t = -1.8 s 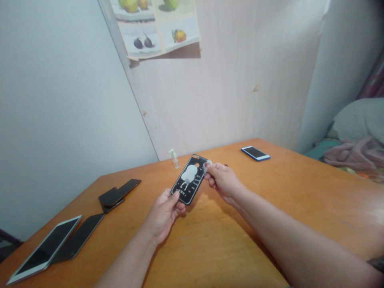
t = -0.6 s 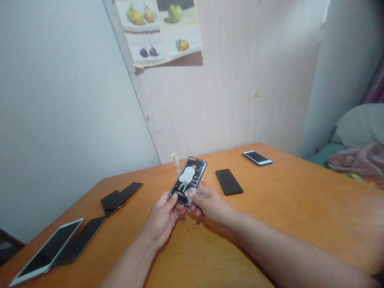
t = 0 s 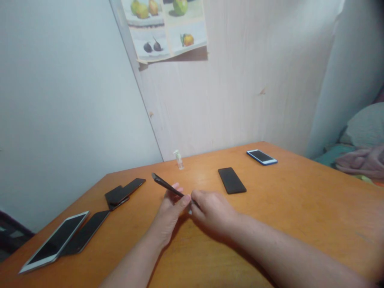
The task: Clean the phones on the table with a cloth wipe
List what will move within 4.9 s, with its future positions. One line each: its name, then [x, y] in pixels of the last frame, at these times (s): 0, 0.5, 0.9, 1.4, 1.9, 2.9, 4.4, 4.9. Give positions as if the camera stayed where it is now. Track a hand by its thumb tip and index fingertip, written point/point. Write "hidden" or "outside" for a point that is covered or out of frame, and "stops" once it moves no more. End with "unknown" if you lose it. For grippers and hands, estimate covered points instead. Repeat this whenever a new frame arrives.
black phone case with cartoon print: [175, 191] [176, 193] [175, 194] [180, 194] [182, 194] [186, 193] [192, 207] [197, 214]
small white cloth wipe: [190, 210] [183, 206] [183, 210] [184, 213] [184, 216] [185, 218] [200, 188] [202, 195]
left hand: [187, 196]/[180, 187] [172, 185]/[182, 193] [171, 185]/[183, 193] [173, 185]/[187, 193] [177, 187]/[190, 196] [179, 189]/[197, 198] [187, 197]/[199, 205] [193, 205]/[192, 198]
right hand: [191, 203]/[194, 208] [188, 207]/[186, 208] [187, 209]/[188, 208] [187, 213]/[193, 207] [186, 217]/[196, 208] [185, 222]/[195, 207] [203, 185]/[203, 186] [206, 192]/[206, 189]

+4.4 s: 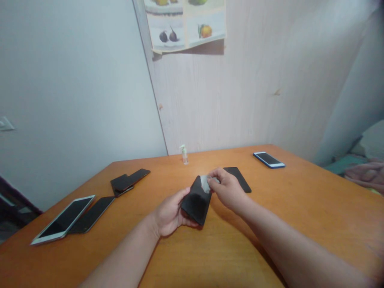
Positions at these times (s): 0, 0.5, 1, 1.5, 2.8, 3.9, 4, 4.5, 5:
black phone case with cartoon print: [197, 201] [197, 209] [191, 206] [187, 210] [187, 208] [186, 205] [185, 205] [185, 210] [184, 211]
small white cloth wipe: [205, 183] [206, 191] [205, 194] [207, 191] [211, 188] [198, 210] [198, 211] [204, 202] [198, 199]
left hand: [193, 191]/[203, 200] [198, 200]/[196, 193] [206, 223]/[202, 191] [203, 230]/[196, 189] [202, 225]/[192, 191] [201, 224]/[193, 205] stops
right hand: [209, 181]/[208, 182] [211, 189]/[210, 185] [210, 192]/[206, 194] [209, 189]/[210, 191] [211, 190]/[213, 191] [206, 207]/[205, 209] [207, 208]/[206, 210] [211, 201]/[210, 202] [204, 204]/[199, 205]

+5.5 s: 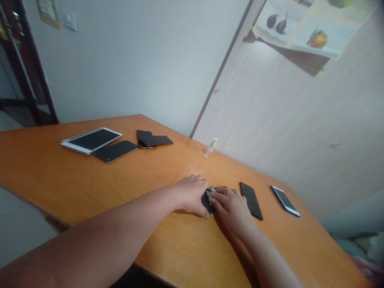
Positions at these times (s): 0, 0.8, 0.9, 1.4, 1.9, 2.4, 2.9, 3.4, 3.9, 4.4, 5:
black phone case with cartoon print: [209, 200] [211, 196] [214, 199] [213, 198] [215, 201] [215, 200] [215, 200] [225, 197] [228, 199] stops
small white cloth wipe: [211, 193] [209, 197] [220, 193] [222, 194] [229, 192] [221, 192] [210, 179] [201, 176] [207, 178] [212, 184] [208, 183]
left hand: [210, 219]/[207, 193] [210, 218]/[206, 195] [210, 219]/[206, 195] [210, 218]/[205, 196] [196, 195]/[204, 189] [220, 193]/[223, 186] [207, 179]/[213, 181] [199, 177]/[204, 177] [205, 176]/[205, 181] [207, 187]/[208, 189] [206, 184]/[207, 184]
right hand: [213, 200]/[208, 195] [215, 199]/[212, 199] [222, 196]/[221, 197] [225, 195]/[225, 199] [229, 190]/[231, 197] [224, 190]/[224, 192] [227, 188]/[227, 197] [213, 215]/[220, 182] [211, 218]/[212, 186] stops

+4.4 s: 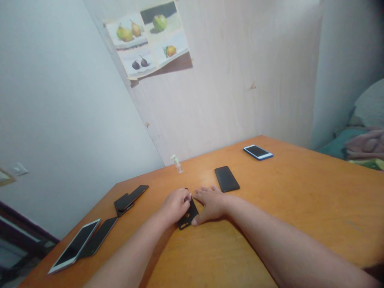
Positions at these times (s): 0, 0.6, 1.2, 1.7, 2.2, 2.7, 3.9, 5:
black phone case with cartoon print: [189, 210] [187, 209] [188, 208] [187, 205] [187, 208] [187, 205] [187, 205] [187, 202]
small white cloth wipe: [190, 196] [180, 201] [183, 194] [187, 216] [179, 195] [189, 221] [190, 221] [189, 212]
left hand: [187, 202]/[189, 203] [179, 204]/[180, 202] [184, 200]/[186, 203] [184, 215]/[187, 215] [178, 197]/[181, 198] [185, 219]/[188, 222] [187, 222]/[189, 224] [185, 212]/[189, 214]

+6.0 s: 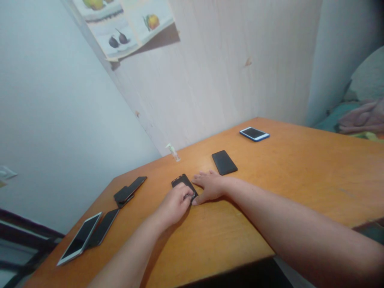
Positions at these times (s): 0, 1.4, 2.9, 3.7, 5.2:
black phone case with cartoon print: [185, 186] [186, 193] [193, 199] [191, 198] [188, 197]
small white cloth wipe: hidden [192, 178] hidden [198, 176] [195, 188]
left hand: [190, 197]/[193, 200] [176, 186]/[179, 182] [172, 184]/[171, 183] [180, 192]/[183, 194] [200, 205]/[191, 193]
right hand: [194, 206]/[190, 183] [193, 175]/[192, 179] [200, 187]/[201, 189] [198, 174]/[199, 175] [198, 187]/[201, 188]

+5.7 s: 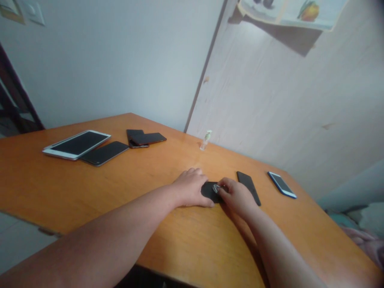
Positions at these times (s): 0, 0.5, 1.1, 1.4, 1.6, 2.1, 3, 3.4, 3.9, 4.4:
small white cloth wipe: [216, 189] [220, 191] [215, 195] [217, 190] [210, 192] [218, 187] [203, 187] [202, 187] [212, 185] [218, 187]
left hand: [214, 207]/[209, 187] [215, 207]/[208, 186] [215, 208]/[208, 186] [215, 208]/[207, 187] [213, 212]/[208, 186] [199, 207]/[204, 185] [204, 208]/[206, 179] [204, 207]/[206, 180] [203, 209]/[205, 183] [205, 210]/[204, 187]
right hand: [220, 192]/[220, 192] [225, 193]/[222, 193] [220, 196]/[217, 197] [221, 190]/[218, 189] [214, 191]/[211, 192] [223, 186]/[220, 187] [206, 196]/[202, 187] [206, 195]/[201, 186] [210, 195]/[208, 186] [211, 202]/[211, 189]

